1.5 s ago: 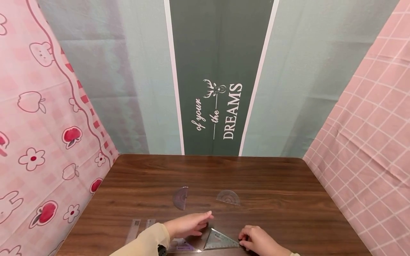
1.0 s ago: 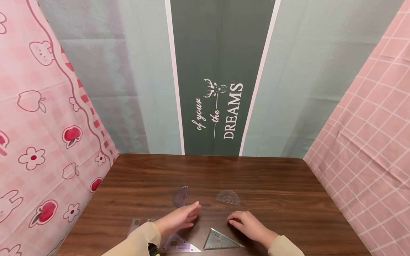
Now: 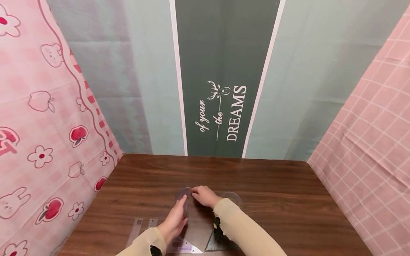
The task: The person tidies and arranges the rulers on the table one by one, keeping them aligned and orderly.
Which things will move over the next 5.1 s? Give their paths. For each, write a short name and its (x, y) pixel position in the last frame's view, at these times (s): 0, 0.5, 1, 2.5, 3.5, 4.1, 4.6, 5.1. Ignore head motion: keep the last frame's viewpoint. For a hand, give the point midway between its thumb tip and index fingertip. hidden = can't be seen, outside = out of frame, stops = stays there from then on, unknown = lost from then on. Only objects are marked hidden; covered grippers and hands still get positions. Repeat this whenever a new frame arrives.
purple tinted protractor: (183, 196) (182, 196) (183, 198) (188, 206) (185, 198) (185, 198) (186, 198) (188, 196)
left hand: (185, 201) (183, 202) (183, 202) (186, 204) (182, 195) (180, 198) (178, 197) (176, 194)

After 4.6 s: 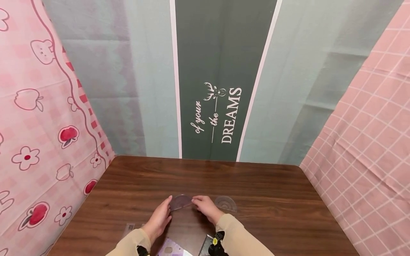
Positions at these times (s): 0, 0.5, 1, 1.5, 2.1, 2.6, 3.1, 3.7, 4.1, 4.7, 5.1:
purple tinted protractor: (181, 202) (183, 200) (186, 199) (189, 200) (193, 201) (197, 201) (203, 201) (208, 204) (212, 206) (217, 210) (221, 212)
left hand: (172, 201) (170, 198) (173, 195) (175, 197) (180, 197) (184, 196) (189, 196) (195, 198) (199, 200) (203, 203) (209, 205)
right hand: (195, 203) (198, 201) (203, 200) (206, 202) (212, 204) (217, 204) (223, 204) (230, 207) (233, 210) (238, 214) (243, 216)

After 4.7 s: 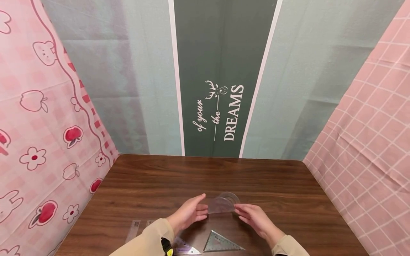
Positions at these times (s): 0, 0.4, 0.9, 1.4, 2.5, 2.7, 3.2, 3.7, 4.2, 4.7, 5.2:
purple tinted protractor: (220, 206) (224, 207) (232, 211) (238, 217) (252, 229) (252, 230) (256, 233) (258, 235) (259, 238) stops
left hand: (207, 199) (212, 201) (221, 204) (230, 211) (244, 221) (246, 222) (250, 226) (253, 227) (256, 230) (260, 233) (260, 233)
right hand: (242, 209) (247, 211) (255, 215) (262, 223) (274, 234) (275, 235) (279, 238) (280, 239) stops

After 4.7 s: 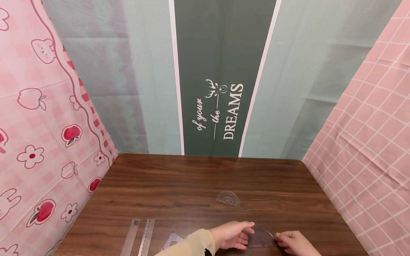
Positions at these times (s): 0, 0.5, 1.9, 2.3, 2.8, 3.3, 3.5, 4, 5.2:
left hand: (259, 233) (259, 233) (226, 195) (224, 192) (221, 189) (221, 189) (220, 189) (225, 189) (217, 186)
right hand: (282, 241) (281, 242) (241, 205) (239, 207) (239, 208) stops

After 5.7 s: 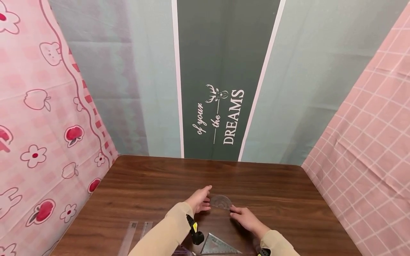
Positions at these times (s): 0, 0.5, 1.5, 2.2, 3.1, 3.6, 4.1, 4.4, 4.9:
clear protractor: (221, 203) (221, 202) (221, 203) (224, 210) (231, 209) (238, 209) (244, 211) (248, 212) (254, 216)
left hand: (214, 193) (217, 197) (215, 208) (218, 206) (225, 206) (231, 207) (238, 210) (242, 212) (249, 216)
right hand: (234, 215) (235, 214) (242, 208) (244, 211) (250, 209) (256, 210) (263, 212) (267, 215) (273, 219)

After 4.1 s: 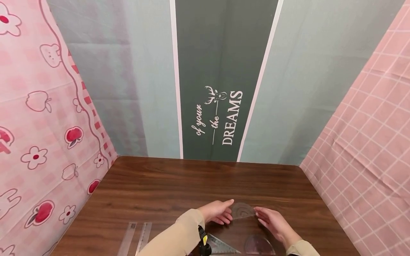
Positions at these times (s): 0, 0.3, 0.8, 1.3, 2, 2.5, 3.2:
clear protractor: (243, 211) (246, 213) (252, 217) (258, 220) (268, 221) (273, 224) hidden
left hand: (237, 211) (240, 213) (247, 216) (254, 219) (264, 221) (269, 233) unknown
right hand: (261, 212) (265, 215) (271, 220) (277, 223) (289, 224) (295, 227) unknown

